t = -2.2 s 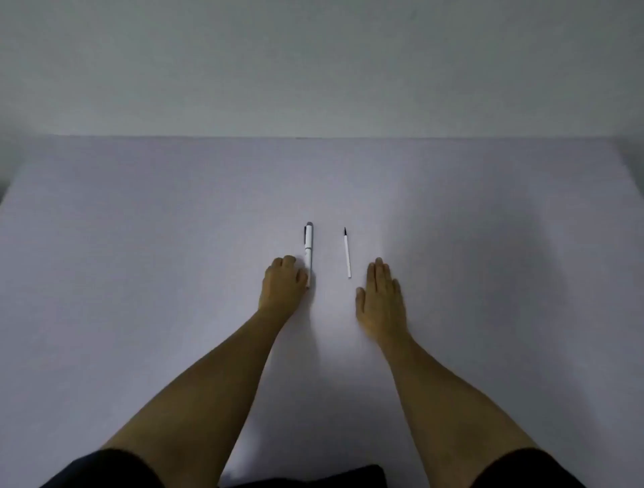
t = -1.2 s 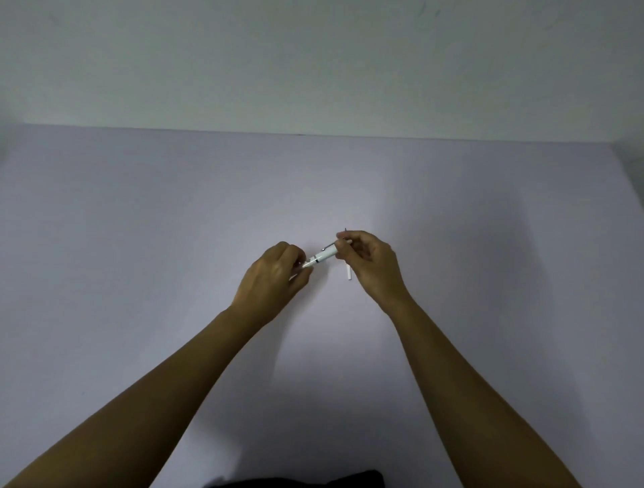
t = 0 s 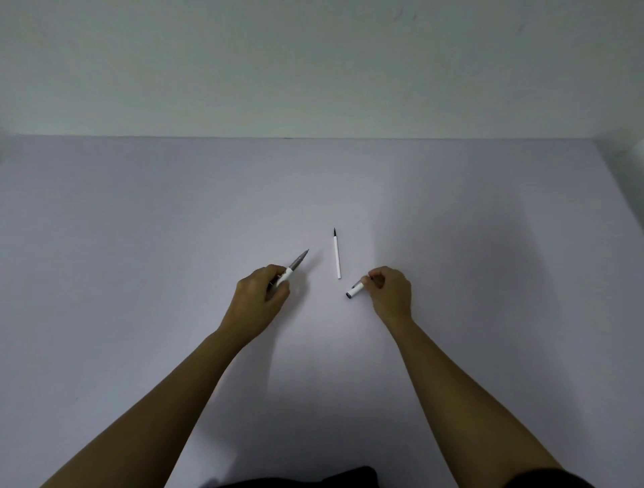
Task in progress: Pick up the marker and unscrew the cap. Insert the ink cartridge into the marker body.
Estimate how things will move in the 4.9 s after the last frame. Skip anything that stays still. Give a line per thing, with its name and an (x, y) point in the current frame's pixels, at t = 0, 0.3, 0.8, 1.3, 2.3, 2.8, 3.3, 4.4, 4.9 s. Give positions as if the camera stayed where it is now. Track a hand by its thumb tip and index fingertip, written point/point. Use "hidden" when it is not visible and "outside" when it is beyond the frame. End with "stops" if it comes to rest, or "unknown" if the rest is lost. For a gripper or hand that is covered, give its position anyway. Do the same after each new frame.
white pen barrel: (281, 280) (280, 276) (294, 273) (295, 272) (298, 276) (296, 275) (298, 275) (284, 270) (284, 268)
metallic pen grip section: (299, 260) (304, 259) (321, 268) (328, 265) (331, 270) (328, 267) (326, 268) (366, 296) (363, 292)
left hand: (283, 282)/(287, 276) (285, 277)/(293, 265) (295, 276)/(294, 273) (294, 274)/(295, 268) (298, 279)/(298, 271) (295, 277)/(297, 270) (295, 276)/(299, 269) (283, 271)/(288, 267) (284, 270)/(287, 269)
right hand: (365, 278)/(370, 277) (367, 257)/(366, 253) (323, 262)/(322, 272) (319, 268)/(318, 266) (323, 269)/(325, 264) (322, 255)/(322, 263) (326, 269)/(327, 270) (368, 291)/(377, 289) (375, 273)/(383, 278)

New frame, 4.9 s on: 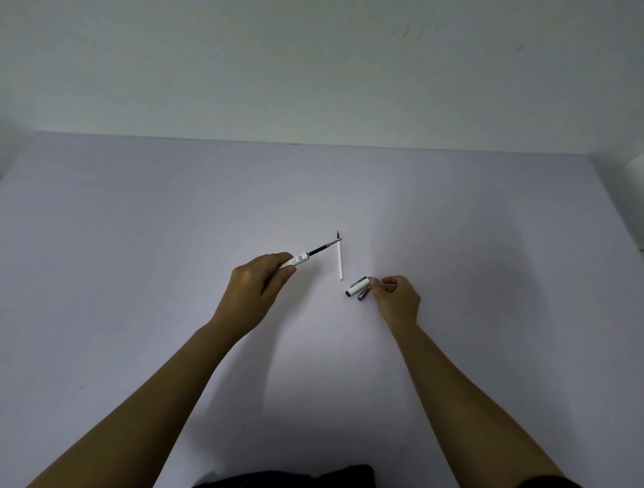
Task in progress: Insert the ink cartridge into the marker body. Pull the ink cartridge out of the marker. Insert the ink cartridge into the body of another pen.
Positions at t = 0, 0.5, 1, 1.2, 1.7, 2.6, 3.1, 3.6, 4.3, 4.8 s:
white pen barrel: (290, 264) (303, 260) (261, 248) (261, 247) (268, 245) (305, 256) (307, 252) (307, 249) (300, 250) (296, 246)
white ink cartridge: (340, 256) (340, 256) (340, 256) (336, 251) (326, 240) (343, 207) (349, 208) (347, 212) (327, 227) (316, 221)
left hand: (290, 266)/(293, 265) (301, 262)/(305, 261) (261, 248)/(264, 248) (261, 247)/(265, 249) (268, 245)/(271, 242) (304, 255)/(309, 251) (305, 253)/(309, 249) (304, 254)/(310, 246) (296, 256)/(297, 257) (290, 254)/(288, 265)
right hand: (376, 275)/(383, 280) (335, 237)/(328, 235) (312, 241)/(317, 239) (312, 247)/(320, 246) (334, 241)/(342, 239) (356, 205)/(359, 202) (361, 202)/(364, 200) (356, 204)/(359, 200) (340, 219)/(335, 222) (375, 273)/(381, 273)

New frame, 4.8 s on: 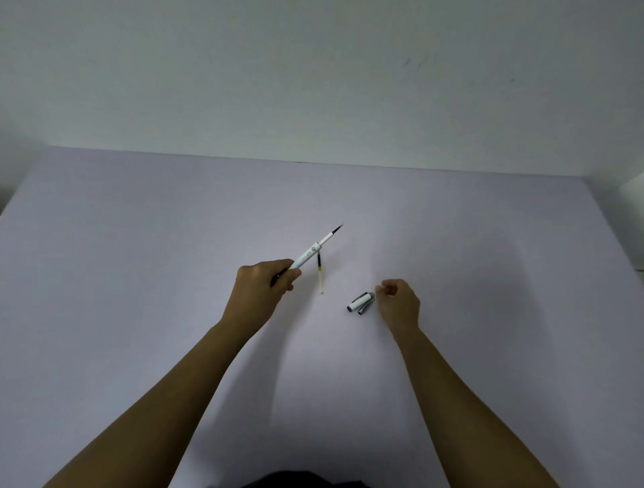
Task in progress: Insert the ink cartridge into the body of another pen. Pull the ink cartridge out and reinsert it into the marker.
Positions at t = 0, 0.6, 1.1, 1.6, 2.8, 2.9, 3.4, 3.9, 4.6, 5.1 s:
metallic pen grip section: (365, 306) (381, 314) (370, 240) (363, 241) (336, 256) (334, 259) (331, 262) (328, 260) (327, 262) (338, 259)
white ink cartridge: (324, 239) (329, 240) (333, 252) (335, 254) hidden hidden hidden hidden hidden hidden
left hand: (294, 269)/(292, 280) (298, 270)/(297, 278) (295, 274)/(295, 279) (298, 277)/(301, 276) (288, 267)/(292, 273) stops
right hand: (377, 289)/(382, 289) (383, 298)/(388, 291) (381, 235)/(379, 230) (375, 234)/(373, 227) (347, 257)/(342, 251) (345, 257)/(341, 254) (342, 254)/(343, 263) (334, 254)/(337, 256) (336, 253)/(336, 266) (333, 257)/(333, 257)

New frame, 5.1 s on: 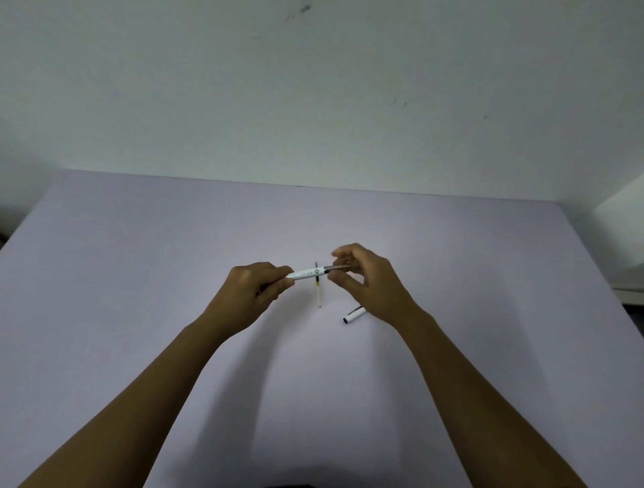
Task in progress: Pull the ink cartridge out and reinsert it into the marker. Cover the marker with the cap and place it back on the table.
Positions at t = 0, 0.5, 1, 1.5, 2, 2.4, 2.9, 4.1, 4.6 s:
white pen barrel: (301, 274) (302, 274) (302, 273) (305, 272) (296, 268) (292, 267) (290, 267) (294, 289) (293, 288)
white pen cap with clip: (354, 314) (354, 314) (354, 314) (354, 314) (354, 314) (354, 316) (350, 247) (300, 265) (294, 261)
metallic pen grip section: (337, 268) (330, 268) (331, 268) (338, 267) (328, 261) (323, 259) (320, 256) hidden hidden
left hand: (290, 277)/(293, 278) (290, 276)/(294, 278) (289, 275)/(293, 275) (292, 275)/(294, 273) (285, 271)/(288, 272) (281, 271)/(284, 272) (280, 271)/(282, 276) (292, 297)/(283, 316) (295, 295)/(291, 301)
right hand: (333, 267)/(333, 268) (331, 261)/(337, 271) (332, 263)/(332, 270) (330, 265)/(332, 270) (365, 278)/(371, 280) (359, 306)/(365, 307) (360, 239)/(367, 242) (334, 282)/(336, 271) (329, 311)/(340, 293)

